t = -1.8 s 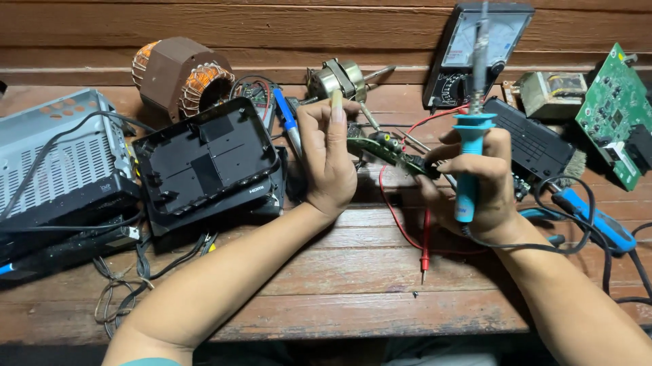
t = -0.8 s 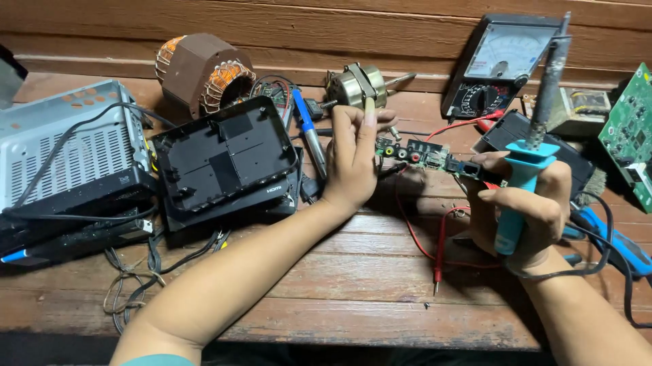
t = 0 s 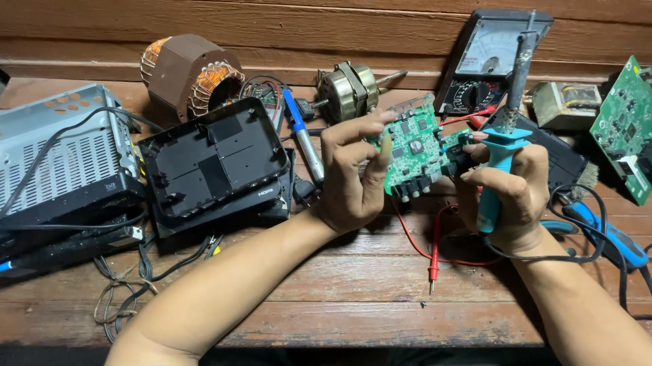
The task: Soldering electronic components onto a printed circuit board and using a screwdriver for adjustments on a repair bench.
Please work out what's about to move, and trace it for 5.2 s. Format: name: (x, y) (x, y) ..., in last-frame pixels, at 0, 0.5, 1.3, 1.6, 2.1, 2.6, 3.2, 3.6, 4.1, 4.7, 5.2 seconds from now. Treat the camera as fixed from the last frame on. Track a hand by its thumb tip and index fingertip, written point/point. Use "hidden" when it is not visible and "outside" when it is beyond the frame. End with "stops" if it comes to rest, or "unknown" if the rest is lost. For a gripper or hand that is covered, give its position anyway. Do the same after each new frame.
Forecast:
small green L-shaped circuit board with connectors: (420, 147) (438, 158) (431, 152) (450, 173) (447, 182) (439, 189) (433, 159) (421, 149) (417, 155) (413, 156) (415, 160)
soldering iron with light blue handle: (505, 140) (536, 142) (534, 138) (543, 139) (533, 138) (534, 136) (551, 121) (524, 114) (521, 112) (521, 111) (536, 121)
left hand: (382, 148)/(375, 153) (415, 197)/(407, 200) (406, 178)/(397, 178) (423, 233)/(422, 235) (433, 274)/(429, 260) (436, 269)/(433, 262) (418, 187)/(404, 187) (371, 109)/(368, 117) (383, 118)/(379, 141) (374, 114)/(372, 145) (374, 117)/(373, 138)
right hand: (448, 178)/(472, 177) (478, 168)/(488, 171) (473, 162)/(492, 169) (486, 164)/(497, 168) (476, 168)/(492, 170) (475, 166)/(492, 171) (488, 157)/(516, 154) (464, 156)/(498, 154) (456, 164)/(496, 153) (459, 159)/(497, 148) (462, 170)/(503, 160)

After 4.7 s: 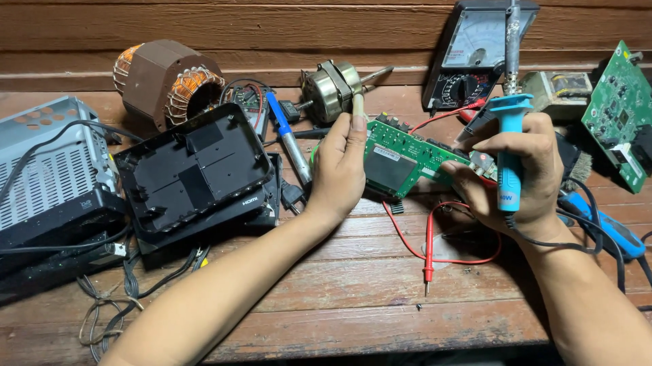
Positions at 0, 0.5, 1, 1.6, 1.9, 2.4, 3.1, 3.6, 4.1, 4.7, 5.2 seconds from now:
small green L-shaped circuit board with connectors: (401, 159) (404, 163) (403, 174) (402, 165) (404, 166) (407, 167) (404, 169) (406, 165) (423, 145) (425, 174) (415, 154)
soldering iron with light blue handle: (510, 108) (526, 118) (538, 139) (503, 121) (511, 113) (531, 127) (536, 143) (537, 139) (569, 128) (574, 121) (502, 140)
left hand: (359, 118)/(359, 149) (359, 120)/(360, 141) (365, 121)/(362, 146) (361, 123)/(359, 142) (373, 129)/(367, 140) (379, 118)/(373, 142) (392, 122)/(400, 138) (388, 122)/(397, 142) (403, 144)/(414, 134) (431, 203)/(454, 184) (421, 190)/(424, 186)
right hand: (449, 160)/(487, 147) (452, 172)/(494, 160) (449, 209)/(492, 190) (444, 179)/(481, 160) (448, 172)/(487, 153) (555, 160)/(551, 119) (585, 133)/(551, 135) (583, 130)/(552, 133) (624, 127)/(600, 130) (632, 124)/(593, 113) (486, 187)/(484, 165)

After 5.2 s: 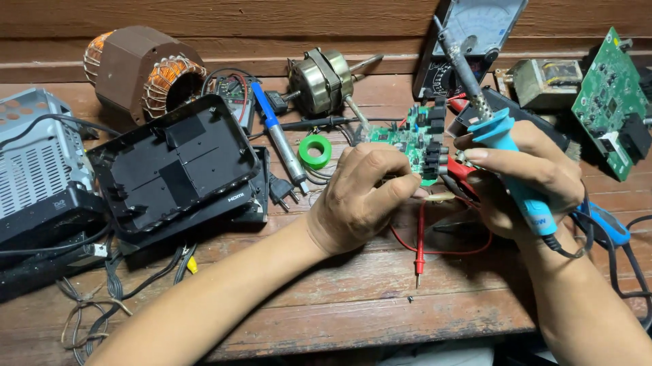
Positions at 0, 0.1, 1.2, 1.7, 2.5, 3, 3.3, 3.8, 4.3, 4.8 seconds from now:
small green L-shaped circuit board with connectors: (405, 145) (405, 140) (402, 169) (443, 155) (395, 156) (373, 151) (370, 153) (369, 153) (368, 154) (363, 159)
soldering iron with light blue handle: (494, 130) (496, 129) (502, 131) (580, 115) (485, 120) (448, 144) (460, 138) (455, 136) (450, 137) (449, 140)
left hand: (412, 183)/(414, 179) (407, 182)/(414, 178) (351, 122)/(349, 131) (369, 130)/(375, 122) (383, 170)/(350, 98) (338, 150)/(358, 86) (328, 137)/(360, 90) (325, 128)/(351, 103) (330, 140)/(355, 98) (327, 135)/(363, 99)
right hand: (477, 179)/(475, 156) (468, 175)/(478, 155) (472, 170)/(497, 166) (534, 140)/(545, 151) (460, 152)/(475, 147) (440, 193)/(444, 169) (427, 203)/(451, 165) (426, 195)/(447, 162) (419, 188)/(438, 162) (416, 196)/(436, 165)

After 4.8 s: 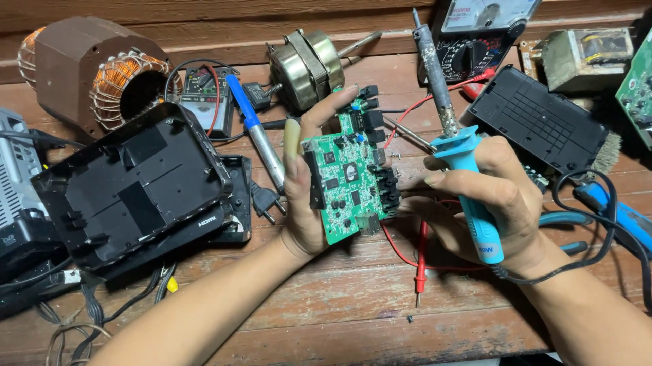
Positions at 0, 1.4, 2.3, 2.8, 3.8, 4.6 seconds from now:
small green L-shaped circuit board with connectors: (350, 175) (355, 166) (398, 172) (432, 183) (369, 158) (365, 159)
soldering iron with light blue handle: (457, 147) (467, 164) (517, 164) (565, 127) (562, 128) (518, 145)
left hand: (296, 160)/(351, 96) (294, 124)/(356, 101) (321, 120)/(401, 139) (368, 161)/(394, 134) (341, 121)/(350, 101) (343, 126)/(343, 114)
right hand: (416, 213)/(441, 180) (428, 221)/(455, 200) (474, 213)/(493, 205) (511, 169)/(567, 168) (622, 150)/(593, 121) (564, 152)/(537, 136)

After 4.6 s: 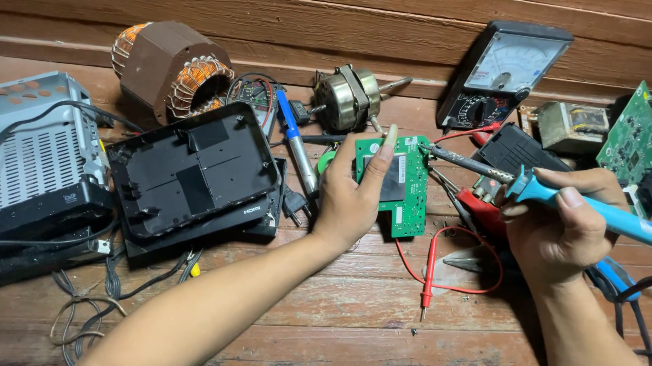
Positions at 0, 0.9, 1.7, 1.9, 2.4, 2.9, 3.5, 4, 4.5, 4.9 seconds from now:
soldering iron with light blue handle: (525, 186) (519, 182) (521, 178) (523, 177) (532, 180) (535, 175) (522, 181) (534, 173) (526, 173) (520, 173)
left hand: (385, 150)/(383, 140) (385, 149)/(382, 143) (385, 151)/(383, 146) (385, 152)/(383, 146) (386, 152)/(382, 147) (374, 140)/(369, 132) (369, 141)/(369, 136) (367, 140)/(366, 136) (370, 145)/(368, 137) (370, 144)/(368, 138)
right hand: (562, 195)/(540, 181) (551, 192)/(534, 178) (560, 182)/(535, 173) (561, 181)/(536, 171) (572, 187)/(546, 178) (572, 194)/(557, 170) (557, 201)/(541, 184) (562, 176)/(545, 171) (558, 168)/(540, 169) (553, 170)/(534, 168)

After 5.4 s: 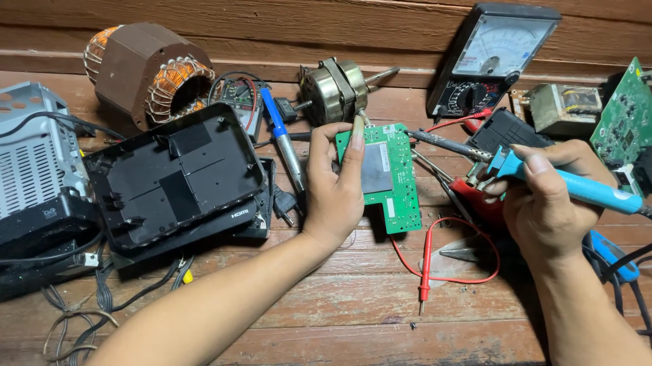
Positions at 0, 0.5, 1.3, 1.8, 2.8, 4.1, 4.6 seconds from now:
soldering iron with light blue handle: (505, 164) (503, 162) (506, 166) (503, 166) (499, 169) (535, 168) (538, 177)
right hand: (531, 159)/(520, 156) (523, 159)/(518, 158) (530, 167)/(525, 155) (525, 168)/(520, 159) (517, 176)/(518, 162) (567, 181)/(557, 170) (576, 193)/(553, 173)

